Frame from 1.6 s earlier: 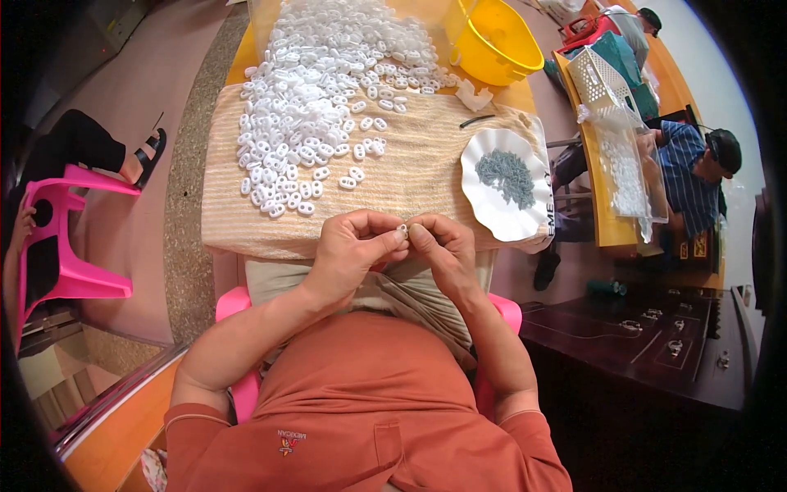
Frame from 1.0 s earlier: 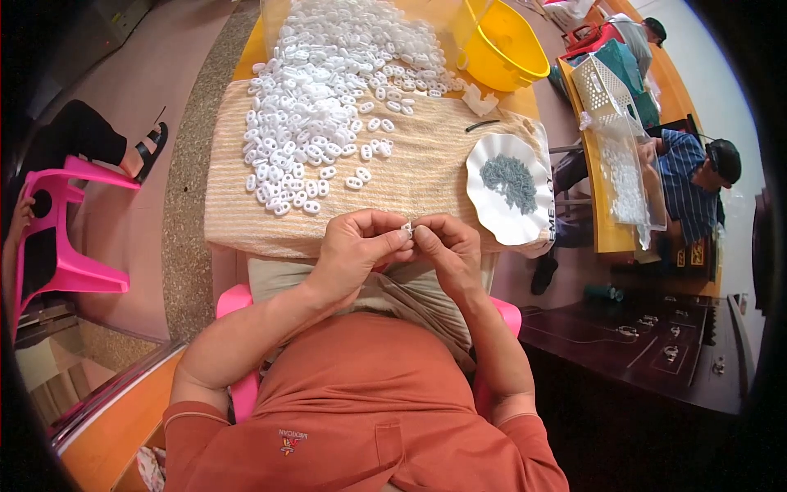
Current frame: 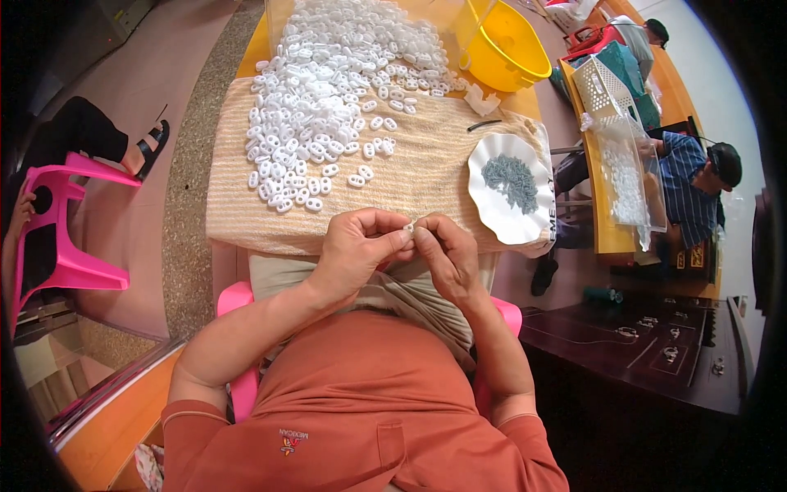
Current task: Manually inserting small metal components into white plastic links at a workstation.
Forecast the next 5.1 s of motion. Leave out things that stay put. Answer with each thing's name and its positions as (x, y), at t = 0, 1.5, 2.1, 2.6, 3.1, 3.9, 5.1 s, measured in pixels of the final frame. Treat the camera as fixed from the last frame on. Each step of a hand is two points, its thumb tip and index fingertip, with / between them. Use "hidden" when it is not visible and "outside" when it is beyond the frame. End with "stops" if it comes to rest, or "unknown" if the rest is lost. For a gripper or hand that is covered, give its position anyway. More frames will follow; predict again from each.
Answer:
small white plastic link insert: (408, 229) (411, 226) (429, 253) (424, 244) (403, 217) (402, 217) (407, 227)
white oval two-hole plastic link: (355, 181) (355, 181) (355, 180) (382, 183) (409, 215) (417, 214) (416, 220)
left hand: (406, 233)/(408, 224) (404, 229)/(408, 219) (420, 260)/(427, 247) (417, 251)/(422, 241) (394, 221)/(399, 206) (394, 223)/(397, 210) (399, 227)/(405, 218)
right hand: (419, 231)/(415, 235) (432, 222)/(421, 212) (373, 190)/(366, 176) (388, 192)/(391, 178) (416, 224)/(407, 203) (422, 229)/(413, 204) (421, 235)/(413, 209)

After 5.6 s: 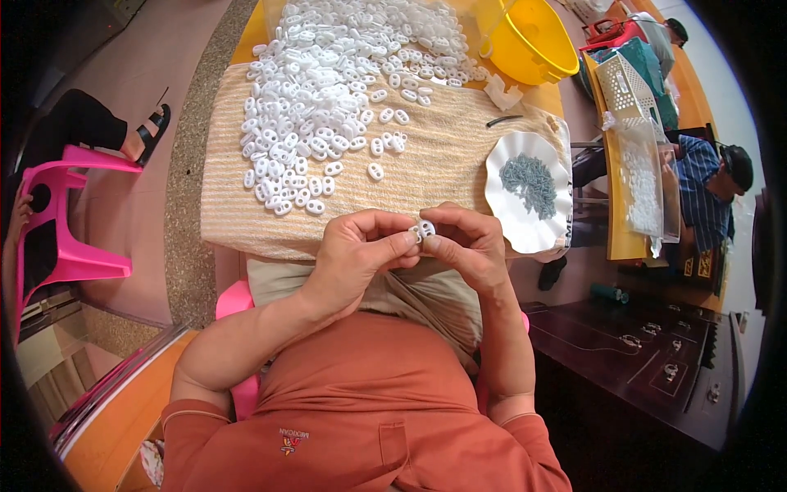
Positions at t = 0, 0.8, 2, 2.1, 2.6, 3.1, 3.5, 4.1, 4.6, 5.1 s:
small white plastic link insert: hidden hidden hidden hidden hidden hidden hidden hidden (416, 143) (398, 138)
right hand: (429, 243)/(422, 217) (429, 245)/(421, 220) (421, 259)/(418, 226) (420, 260)/(417, 227) (427, 253)/(423, 225) (498, 161)/(497, 151) (496, 93)/(495, 78) (383, 173)/(381, 160) (420, 153)/(424, 134) (409, 148)/(410, 135)

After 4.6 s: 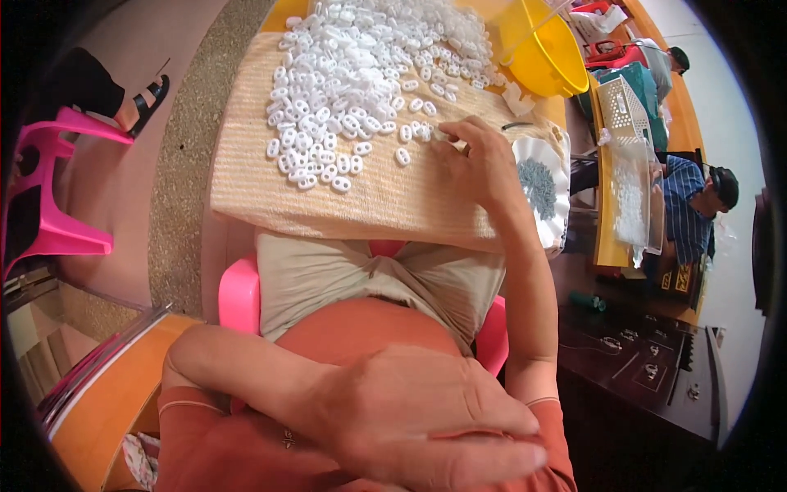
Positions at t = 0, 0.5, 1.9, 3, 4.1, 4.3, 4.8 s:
small white plastic link insert: (439, 135) (421, 128) (446, 201) (437, 203) (442, 220) stops
left hand: (501, 478)/(536, 441) outside (446, 209)/(452, 188) (433, 208)/(433, 202) (435, 220)/(437, 212) stops
right hand: (442, 145)/(447, 128) (433, 139)/(433, 127) (455, 205)/(445, 193) (442, 220)/(438, 207) (527, 193)/(529, 179) (526, 192)/(529, 181) (528, 202)/(526, 194)

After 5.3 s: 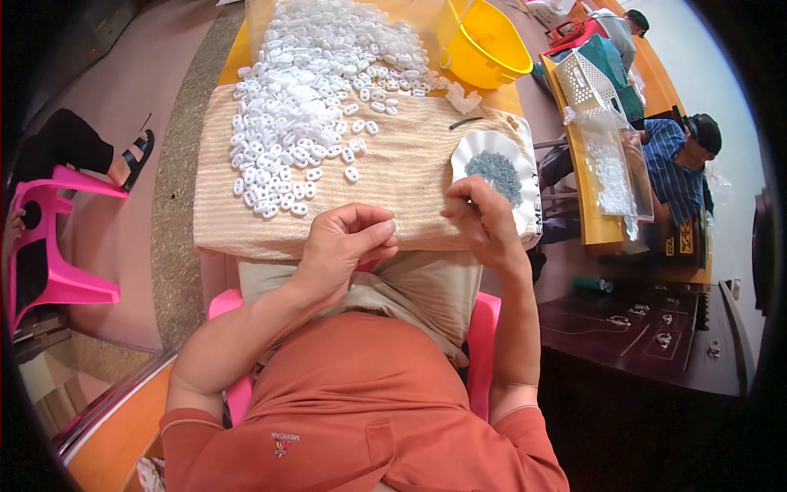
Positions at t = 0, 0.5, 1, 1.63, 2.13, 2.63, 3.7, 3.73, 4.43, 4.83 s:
small white plastic link insert: (393, 226) (396, 226) (394, 226) (394, 229) (390, 229) (386, 224) (389, 216) (386, 216) (352, 186) (349, 183)
tiny metal spring: hidden (400, 224) (397, 224) (396, 226) (391, 228) (387, 223) (391, 214) (389, 213) (357, 181) (352, 177)
left hand: (388, 223)/(391, 219) (388, 225)/(390, 218) (385, 226)/(390, 219) (385, 228)/(390, 221) (385, 230)/(389, 223) (383, 227)/(385, 220) (378, 222)/(381, 211) (377, 220)/(380, 209) (340, 191)/(343, 178) (337, 186)/(340, 175)
right hand: (455, 201)/(454, 197) (412, 218)/(408, 221) (408, 224)/(404, 227) (405, 229)/(402, 230) (399, 228)/(396, 233) (394, 223)/(387, 227) (407, 206)/(398, 216) (408, 203)/(399, 213) (362, 199)/(353, 180) (375, 201)/(367, 187)

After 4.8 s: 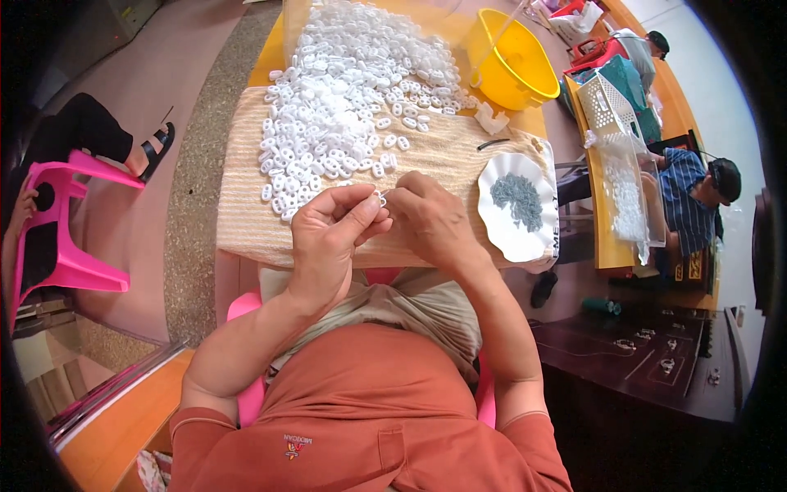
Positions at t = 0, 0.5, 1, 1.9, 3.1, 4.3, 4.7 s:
small white plastic link insert: (380, 198) (383, 200) (385, 203) (393, 216) (397, 219) (405, 222) (406, 226)
tiny metal spring: (384, 193) (387, 196) (388, 200) (395, 213) hidden hidden hidden
left hand: (368, 201)/(372, 190) (371, 203)/(374, 192) (375, 204)/(378, 196) (385, 218)/(387, 208) (390, 220)/(392, 214) (399, 222)/(396, 216) (399, 229)/(395, 226)
right hand: (401, 216)/(394, 202) (417, 206)/(406, 195) (415, 204)/(404, 188) (411, 221)/(403, 202) (412, 227)/(401, 208) (413, 229)/(402, 208) (412, 238)/(401, 216)

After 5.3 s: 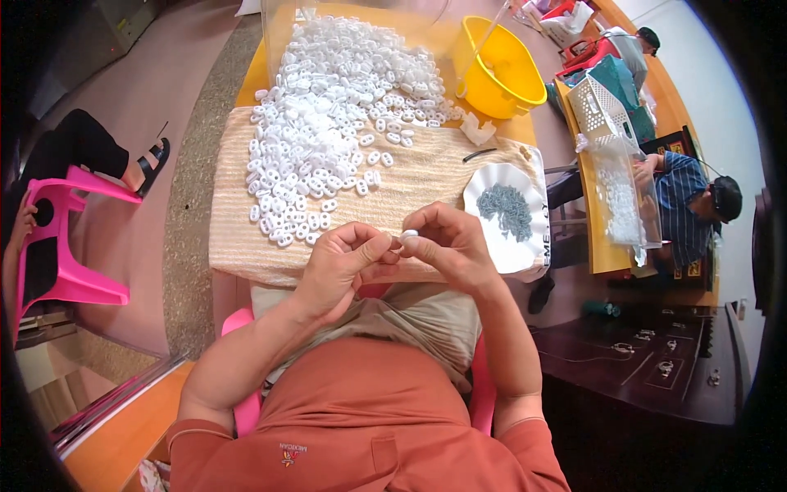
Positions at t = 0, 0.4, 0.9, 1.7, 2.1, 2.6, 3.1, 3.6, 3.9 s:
left hand: (381, 239)/(382, 242) (392, 248)/(393, 248) (395, 254)/(396, 254) stops
right hand: (409, 244)/(408, 231) (535, 99)/(537, 86) (447, 150)/(447, 142) (412, 144)/(415, 135) (378, 189)/(378, 167) (398, 189)/(397, 180) (365, 191)/(360, 179) (361, 182)/(353, 159) (348, 184)/(338, 158)

